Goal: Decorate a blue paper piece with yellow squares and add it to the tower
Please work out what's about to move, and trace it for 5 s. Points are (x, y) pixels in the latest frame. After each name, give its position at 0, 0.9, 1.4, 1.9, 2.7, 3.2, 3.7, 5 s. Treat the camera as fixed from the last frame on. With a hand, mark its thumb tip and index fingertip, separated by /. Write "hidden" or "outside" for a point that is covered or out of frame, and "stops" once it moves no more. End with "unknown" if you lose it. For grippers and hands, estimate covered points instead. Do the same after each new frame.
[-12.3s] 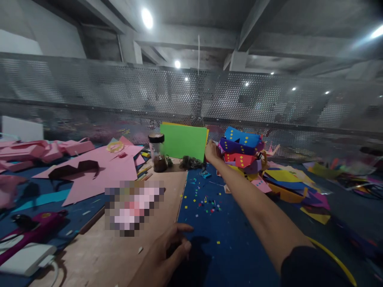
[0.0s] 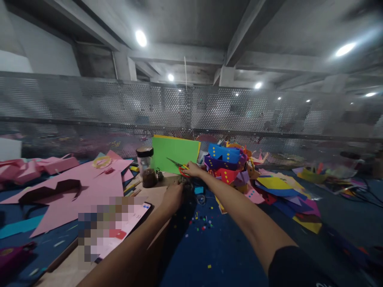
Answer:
gray yarn bundle: (187, 188) (191, 206) (191, 211) (187, 211) (185, 219) stops
yellow and red scissors: (180, 167) (181, 175) (186, 175) stops
plain yellow paper glasses: hidden hidden outside outside outside outside (230, 280) (232, 219)
left hand: (187, 194)/(186, 187) (179, 204)/(187, 200) (176, 204)/(184, 202) (176, 206)/(185, 197) outside (224, 233)/(224, 229) (211, 230)/(211, 224) (207, 219)/(206, 216)
right hand: (183, 171)/(185, 168) (182, 178)/(183, 175) (190, 190)/(189, 186) (208, 194)/(202, 196) (202, 181)/(194, 185) (229, 184)/(219, 186) (242, 257)/(226, 252) (244, 223)/(237, 224)

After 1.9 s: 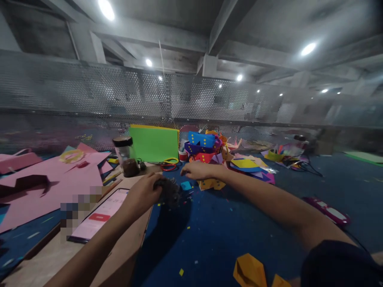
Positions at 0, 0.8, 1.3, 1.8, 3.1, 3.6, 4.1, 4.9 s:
gray yarn bundle: (168, 190) (165, 197) stops
plain yellow paper glasses: (254, 273) outside (212, 234) (194, 219) (201, 186) (212, 209) (210, 218) (212, 219)
blue hot glue gun: (287, 201) (287, 201) (287, 201) (287, 201) (287, 201) (287, 201) (287, 201) (296, 207)
left hand: (157, 187)/(166, 180) outside (198, 200)/(199, 199) (188, 200)/(189, 197) (184, 193)/(185, 192) (196, 206)/(195, 207) (195, 208)/(190, 204) (197, 207)/(191, 206)
right hand: (188, 175)/(182, 178) (179, 162)/(172, 166) (202, 162)/(194, 165) (209, 212)/(196, 209) (213, 190)/(209, 192) (277, 187)/(270, 185) (314, 228)/(312, 226) (319, 217)/(311, 210)

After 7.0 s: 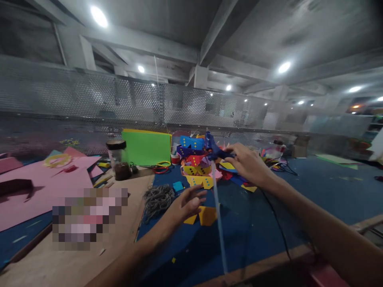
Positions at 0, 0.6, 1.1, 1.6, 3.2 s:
blue hot glue gun: (214, 149) (166, 133) (163, 109) (183, 90) (157, 150)
left hand: (199, 198)/(203, 186) (190, 178)/(190, 174) (210, 219)/(210, 205) (208, 220)/(217, 232) (170, 153)/(175, 152)
right hand: (228, 158)/(225, 152) (177, 142)/(177, 137) (173, 122)/(174, 117) (194, 103)/(193, 99) (179, 171)/(182, 158)

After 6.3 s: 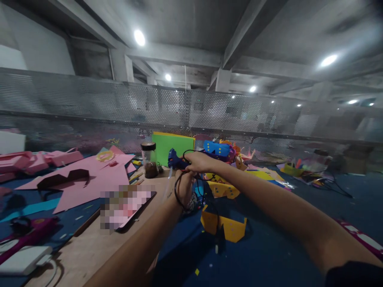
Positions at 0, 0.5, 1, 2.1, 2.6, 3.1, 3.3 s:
gray yarn bundle: (194, 203) (194, 203) (194, 203) (182, 202) stops
blue hot glue gun: (175, 160) (171, 142) (172, 126) (170, 156) (171, 166) stops
right hand: (186, 169)/(184, 163) (181, 149)/(176, 141) (182, 135)/(176, 124) (177, 156)/(173, 153) (175, 165)/(175, 162) (174, 167)/(174, 165) (175, 168)/(174, 166)

